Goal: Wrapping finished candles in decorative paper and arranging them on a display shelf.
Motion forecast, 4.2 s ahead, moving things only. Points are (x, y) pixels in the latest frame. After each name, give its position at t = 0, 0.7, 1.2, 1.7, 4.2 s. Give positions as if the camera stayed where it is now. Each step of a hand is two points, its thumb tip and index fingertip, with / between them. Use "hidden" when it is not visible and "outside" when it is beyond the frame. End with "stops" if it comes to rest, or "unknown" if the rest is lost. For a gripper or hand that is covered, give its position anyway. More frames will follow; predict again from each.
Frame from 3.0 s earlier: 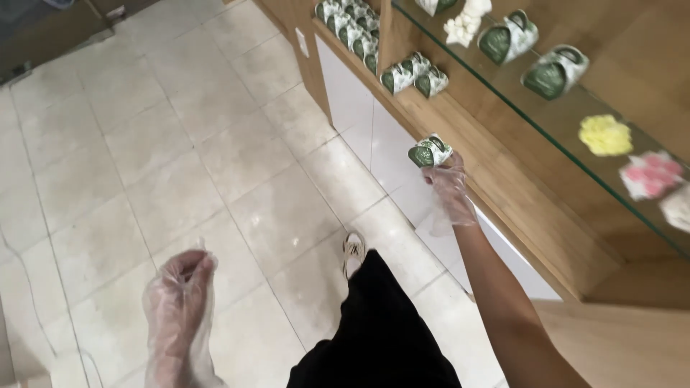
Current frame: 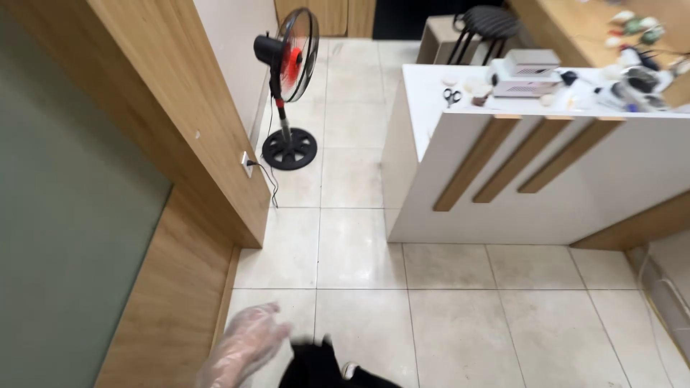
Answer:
black bar stool with checkered seat: (491, 20) (491, 20) (491, 20) (491, 20) (505, 30)
left hand: (282, 327)/(267, 315) (314, 77)/(306, 73) unknown

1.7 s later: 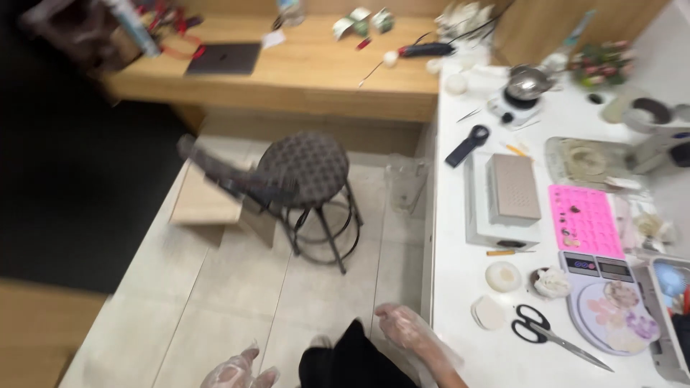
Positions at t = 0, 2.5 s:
black bar stool with checkered seat: (304, 168) (298, 146)

